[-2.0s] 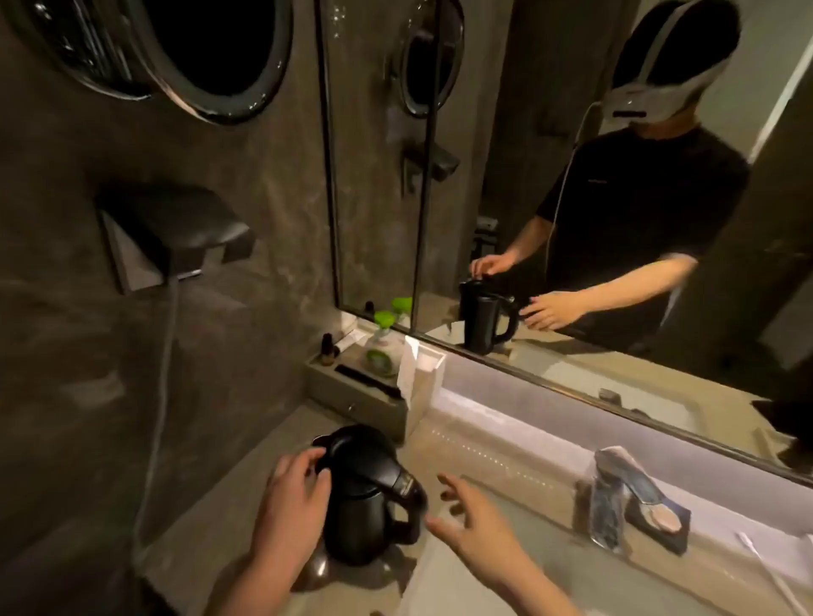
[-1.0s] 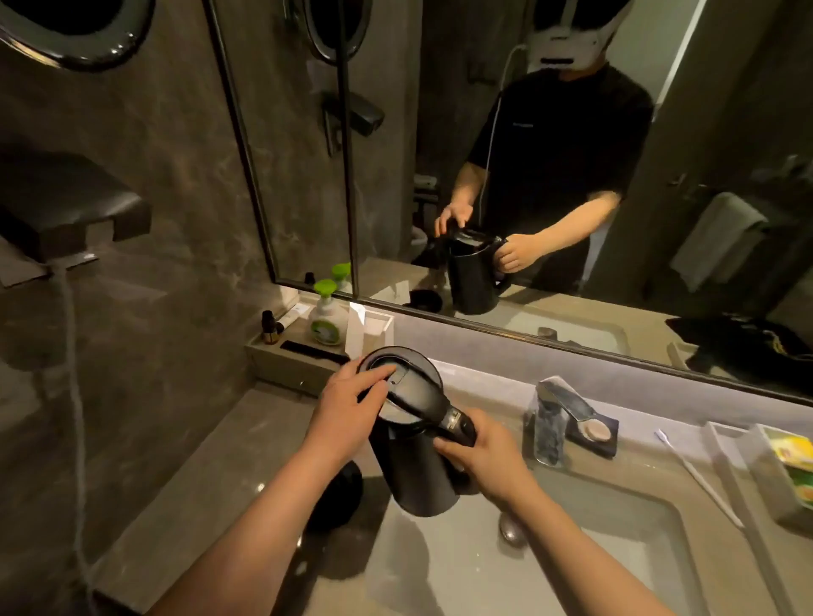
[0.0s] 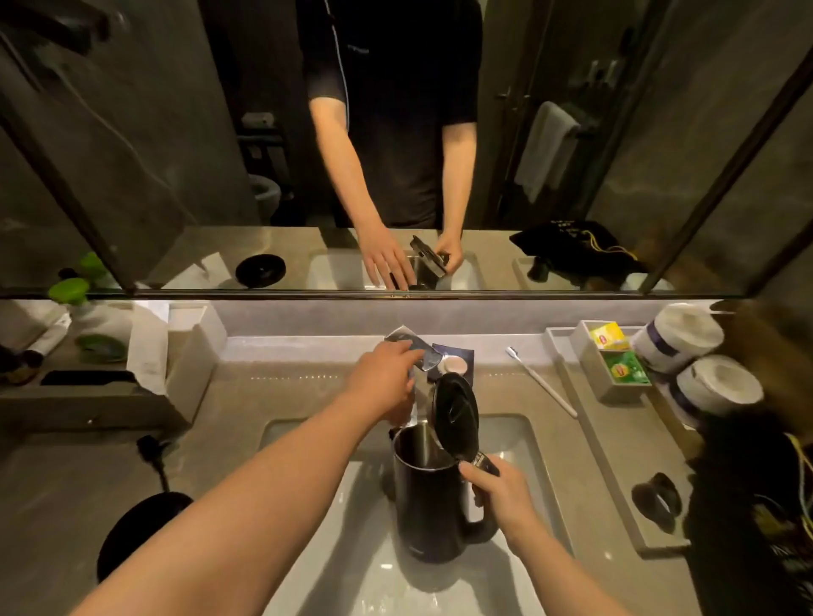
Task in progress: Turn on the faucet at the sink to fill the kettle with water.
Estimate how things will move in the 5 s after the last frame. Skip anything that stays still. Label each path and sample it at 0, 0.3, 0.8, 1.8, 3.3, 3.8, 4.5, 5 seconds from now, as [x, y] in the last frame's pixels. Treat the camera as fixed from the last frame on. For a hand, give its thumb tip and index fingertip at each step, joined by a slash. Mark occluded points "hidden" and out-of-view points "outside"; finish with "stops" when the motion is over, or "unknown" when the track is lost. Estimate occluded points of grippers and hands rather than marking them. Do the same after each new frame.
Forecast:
black electric kettle: [431, 488] [424, 480] [415, 473] [416, 480] stops
left hand: [414, 376]/[423, 352] [424, 369]/[423, 349] [419, 352]/[418, 349] [398, 375]/[412, 341] [395, 387]/[412, 339] stops
right hand: [459, 470]/[472, 484] [456, 461]/[460, 473] [446, 453]/[453, 466] [447, 460]/[452, 471] stops

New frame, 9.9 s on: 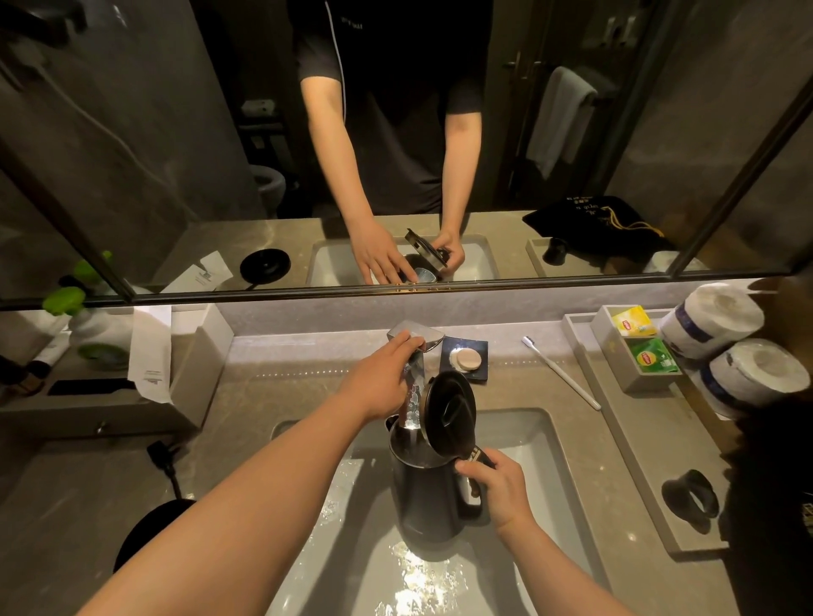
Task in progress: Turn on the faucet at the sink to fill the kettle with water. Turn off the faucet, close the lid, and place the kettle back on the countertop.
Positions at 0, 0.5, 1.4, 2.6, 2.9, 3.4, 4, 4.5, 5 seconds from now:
black electric kettle: [427, 480] [424, 483] [424, 482] [425, 483] [433, 493] [488, 530] [485, 507] [307, 507] [95, 557]
left hand: [411, 376]/[422, 334] [407, 376]/[421, 334] [412, 374]/[423, 334] [390, 383]/[432, 350] [421, 367]/[423, 348] [451, 433]/[461, 416] [434, 432]/[444, 394] [231, 447]/[256, 431] outside/[14, 505]
right hand: [456, 469]/[465, 475] [454, 472]/[467, 479] [454, 469]/[465, 477] [454, 471]/[468, 483] [464, 482]/[477, 487] [529, 525]/[546, 536] [555, 505]/[571, 511] [364, 482]/[380, 473] [161, 511]/[167, 496]

